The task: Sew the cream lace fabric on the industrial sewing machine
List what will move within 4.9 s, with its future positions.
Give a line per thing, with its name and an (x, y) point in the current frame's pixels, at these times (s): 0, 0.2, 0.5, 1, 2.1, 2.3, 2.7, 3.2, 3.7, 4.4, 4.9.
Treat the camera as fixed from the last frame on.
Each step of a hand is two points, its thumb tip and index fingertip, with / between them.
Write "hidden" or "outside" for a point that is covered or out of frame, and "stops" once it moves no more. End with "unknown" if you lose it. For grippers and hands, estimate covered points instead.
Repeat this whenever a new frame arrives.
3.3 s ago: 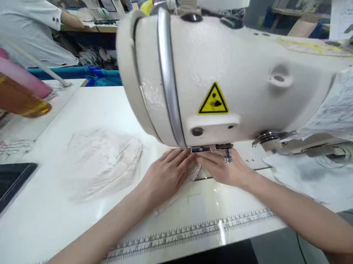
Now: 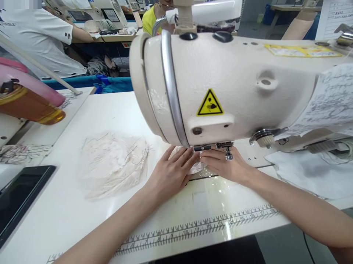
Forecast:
cream lace fabric piece: (190, 161) (191, 162) (191, 160) (185, 154) (182, 151) (182, 152) (179, 150) (179, 149) (180, 150) (181, 157) (184, 162)
left hand: (191, 168)/(199, 155) (192, 167)/(200, 155) (192, 169)/(201, 159) (187, 166)/(196, 157) (193, 169)/(194, 156) (193, 169)/(195, 155) (193, 167)/(197, 154) (190, 167)/(198, 161) (182, 167)/(193, 160) (191, 174)/(188, 177) (188, 174)/(195, 154)

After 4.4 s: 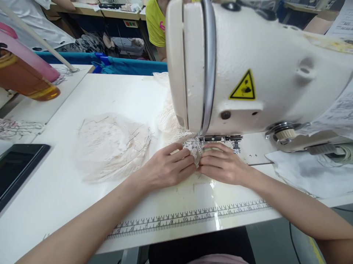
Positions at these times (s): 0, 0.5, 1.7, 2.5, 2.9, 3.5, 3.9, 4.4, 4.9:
cream lace fabric piece: (185, 147) (190, 151) (192, 147) (186, 141) (181, 140) (178, 135) (176, 134) (173, 132) (172, 128)
left hand: (195, 164)/(191, 167) (191, 164)/(199, 145) (193, 164)/(198, 144) (195, 160)/(202, 153) (192, 154)/(196, 152) (190, 153)/(196, 148) (193, 155)/(200, 145) (195, 154)/(201, 145) (194, 154)/(199, 143)
right hand: (203, 166)/(200, 170) (201, 166)/(198, 170) (211, 154)/(208, 160) (213, 153)/(205, 158) (208, 155)/(200, 160) (211, 151)/(202, 154) (209, 147)/(200, 145) (208, 147)/(204, 139) (206, 152)/(201, 147)

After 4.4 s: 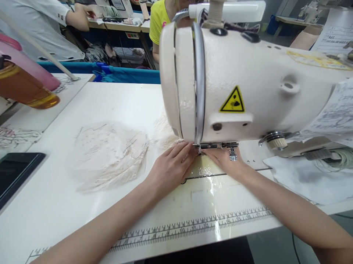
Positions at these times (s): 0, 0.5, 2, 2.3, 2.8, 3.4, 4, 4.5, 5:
cream lace fabric piece: (170, 140) (169, 137) (181, 135) (167, 142) stops
cream lace fabric piece: (110, 154) (110, 154) (110, 154) (119, 153) (117, 151) (12, 158) (191, 188) (192, 184) (193, 184)
left hand: (192, 161)/(199, 152) (191, 161)/(196, 149) (167, 146)/(168, 144) (118, 155)/(119, 158) (90, 140)/(95, 149) unknown
right hand: (206, 154)/(202, 145) (203, 159)/(199, 154) (208, 157)/(209, 155) (208, 158)/(208, 156) (212, 156)/(207, 156) (209, 155)/(206, 154) (217, 153)/(206, 153) (215, 157)/(203, 151) (213, 156)/(202, 150)

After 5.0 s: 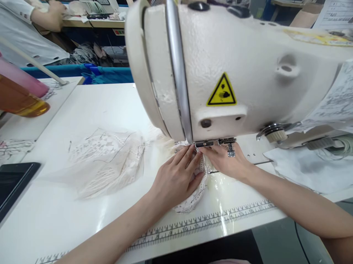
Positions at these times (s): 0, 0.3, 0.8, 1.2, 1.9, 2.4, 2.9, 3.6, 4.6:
cream lace fabric piece: (193, 182) (193, 182) (193, 183) (189, 172) (192, 162) (188, 160) (187, 157) (188, 157) (185, 154)
left hand: (203, 172)/(201, 152) (204, 172)/(201, 152) (204, 174)/(204, 160) (186, 205)/(192, 199) (195, 174)/(197, 177) (190, 172)/(195, 172) (195, 174)/(195, 167) (196, 171)/(202, 164) (188, 165)/(192, 158)
right hand: (212, 153)/(200, 148) (212, 152)/(200, 146) (214, 153)/(204, 157) (214, 161)/(206, 165) (205, 171)/(204, 164) (205, 173)/(204, 172) (204, 166)/(203, 170) (207, 159)/(206, 163) (202, 161)/(196, 166)

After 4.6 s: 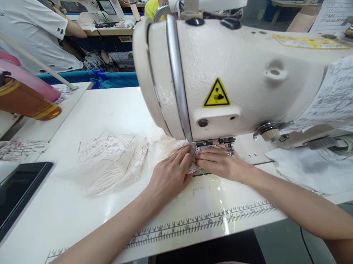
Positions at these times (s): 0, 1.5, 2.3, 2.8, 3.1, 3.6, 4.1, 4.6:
cream lace fabric piece: (186, 154) (184, 150) (180, 147) (182, 152) (183, 155) (186, 156) (189, 153) (187, 151)
left hand: (189, 165)/(194, 158) (192, 163)/(197, 160) (186, 161)/(190, 156) (188, 164)/(196, 153) (181, 163)/(193, 152) (186, 165)/(192, 151) (193, 165)/(196, 151) (192, 165)/(201, 154)
right hand: (203, 161)/(198, 166) (211, 151)/(202, 153) (202, 157)/(197, 159) (204, 159)/(194, 163) (202, 160)/(193, 166) (205, 159)/(197, 164) (207, 156)/(202, 155) (211, 153)/(203, 154)

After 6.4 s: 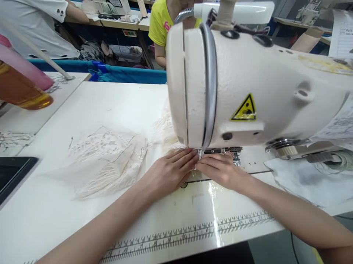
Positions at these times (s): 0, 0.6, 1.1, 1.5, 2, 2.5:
cream lace fabric piece: (185, 153) (184, 152) (181, 150) (179, 147) (179, 147) (175, 144)
right hand: (207, 165)/(194, 169) (207, 162)/(197, 168) (213, 158)/(204, 161) (213, 158)/(202, 157) (207, 164)/(202, 158) (200, 169)/(198, 157)

